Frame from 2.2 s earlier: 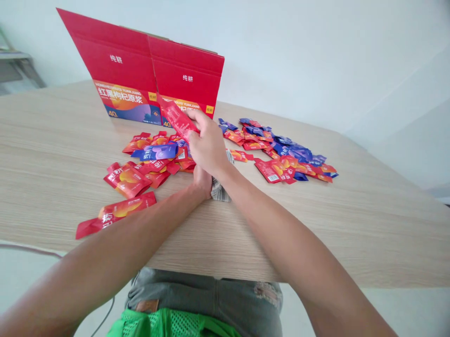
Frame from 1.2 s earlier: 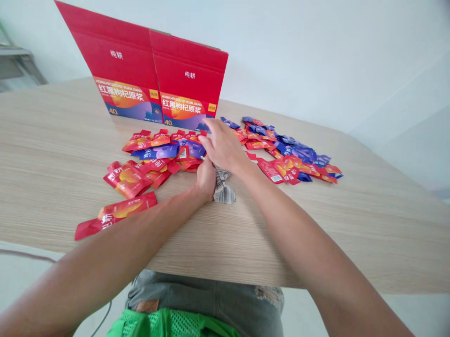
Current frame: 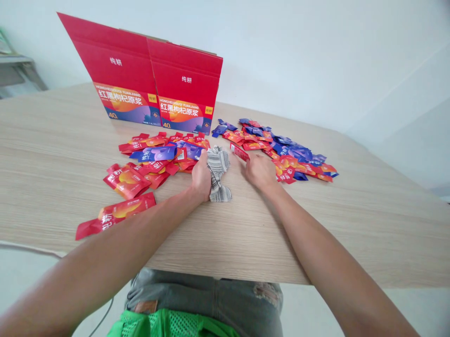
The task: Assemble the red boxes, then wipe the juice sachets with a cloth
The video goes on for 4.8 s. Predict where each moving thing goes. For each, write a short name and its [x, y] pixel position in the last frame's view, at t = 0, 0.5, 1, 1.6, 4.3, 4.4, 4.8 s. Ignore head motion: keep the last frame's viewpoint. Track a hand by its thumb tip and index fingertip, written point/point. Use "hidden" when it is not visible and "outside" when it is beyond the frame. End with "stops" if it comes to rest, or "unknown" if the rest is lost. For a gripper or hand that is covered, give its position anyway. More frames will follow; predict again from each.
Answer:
gray striped cloth: [219, 172] [217, 190] [217, 185] [216, 180] [213, 178] [212, 178] [214, 185]
red juice sachet: [240, 153] [218, 157] [222, 159] [234, 159] [215, 167] [216, 168] [227, 166]
right hand: [249, 161]/[247, 160] [213, 170]/[213, 175] [212, 163]/[215, 149] [228, 154]/[231, 138] [213, 178]/[209, 158] [215, 178]/[209, 158] [224, 162]/[220, 151]

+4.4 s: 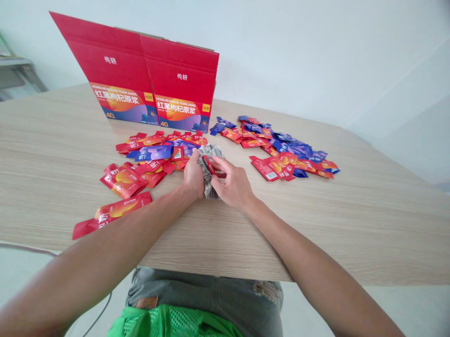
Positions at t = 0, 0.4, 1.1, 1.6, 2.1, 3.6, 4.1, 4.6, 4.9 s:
gray striped cloth: [210, 176] [212, 184] [217, 189] [220, 163] [218, 172] hidden [216, 158] [221, 188] [216, 186]
red juice sachet: [210, 166] [219, 164] [161, 135] [151, 150] [135, 178] stops
red juice sachet: [265, 168] [265, 168] [265, 168] [265, 168] hidden [226, 152] [213, 166] [222, 163] [213, 158]
left hand: [196, 148]/[212, 150] [198, 148]/[216, 148] [208, 151]/[211, 155] [206, 153]/[209, 157] [204, 149]/[217, 151] unknown
right hand: [212, 177]/[205, 156] [220, 160]/[216, 149] [167, 124]/[164, 117] [169, 143]/[165, 136] [235, 142]/[244, 129] [220, 155]/[223, 142] [212, 175]/[203, 158] [224, 159]/[229, 144] [210, 165]/[208, 160]

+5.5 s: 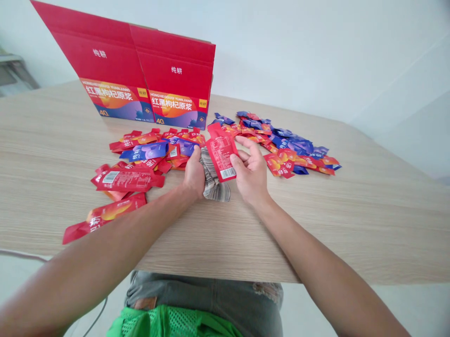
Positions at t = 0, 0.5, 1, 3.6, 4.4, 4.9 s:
gray striped cloth: [212, 180] [212, 180] hidden [214, 179] [220, 172] [216, 171]
red juice sachet: [223, 154] [207, 155] [208, 166] [130, 161] stops
red juice sachet: [278, 165] [278, 165] [278, 165] [278, 165] [251, 152] [208, 153]
right hand: [227, 154]/[230, 138] [207, 166]/[206, 160] [208, 174]/[204, 175] [211, 142]/[202, 128] [253, 161]/[245, 146] [206, 160]/[206, 146]

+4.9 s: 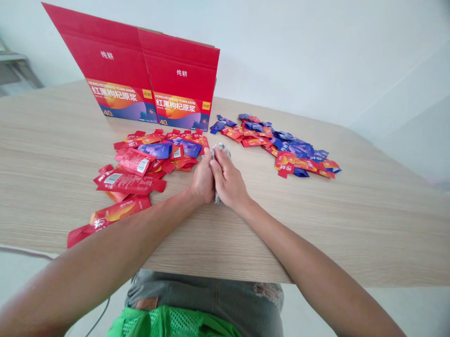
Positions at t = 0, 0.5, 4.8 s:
red juice sachet: [213, 154] [227, 164] [142, 157]
right hand: [209, 161]/[209, 147] [223, 156]/[218, 139] [222, 140]/[223, 130]

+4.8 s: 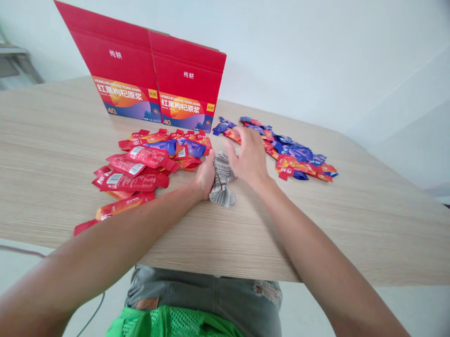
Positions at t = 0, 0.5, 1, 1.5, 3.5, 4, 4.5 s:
gray striped cloth: [223, 180] [229, 179] [230, 181] [227, 177] [213, 183] [215, 174] hidden
red juice sachet: [286, 166] [286, 166] [277, 163] [262, 165] [215, 159] [214, 159] [213, 163]
left hand: [213, 151]/[231, 154] [219, 154]/[236, 156] [224, 156]/[242, 159] [218, 153]/[236, 154] [204, 151]/[225, 148] [205, 147]/[224, 148] unknown
right hand: [226, 141]/[227, 131] [288, 166]/[302, 163] [273, 167]/[286, 164] [259, 168]/[262, 160] [210, 165]/[214, 148] [208, 167]/[211, 148] [207, 169]/[209, 150]

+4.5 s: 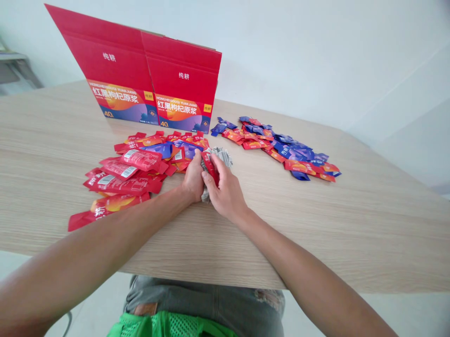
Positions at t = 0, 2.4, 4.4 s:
red juice sachet: [210, 166] [149, 139] [149, 139]
red juice sachet: [299, 167] [299, 167] [206, 154]
right hand: [204, 173]/[206, 152] [168, 141]/[162, 135] [206, 170]/[204, 152]

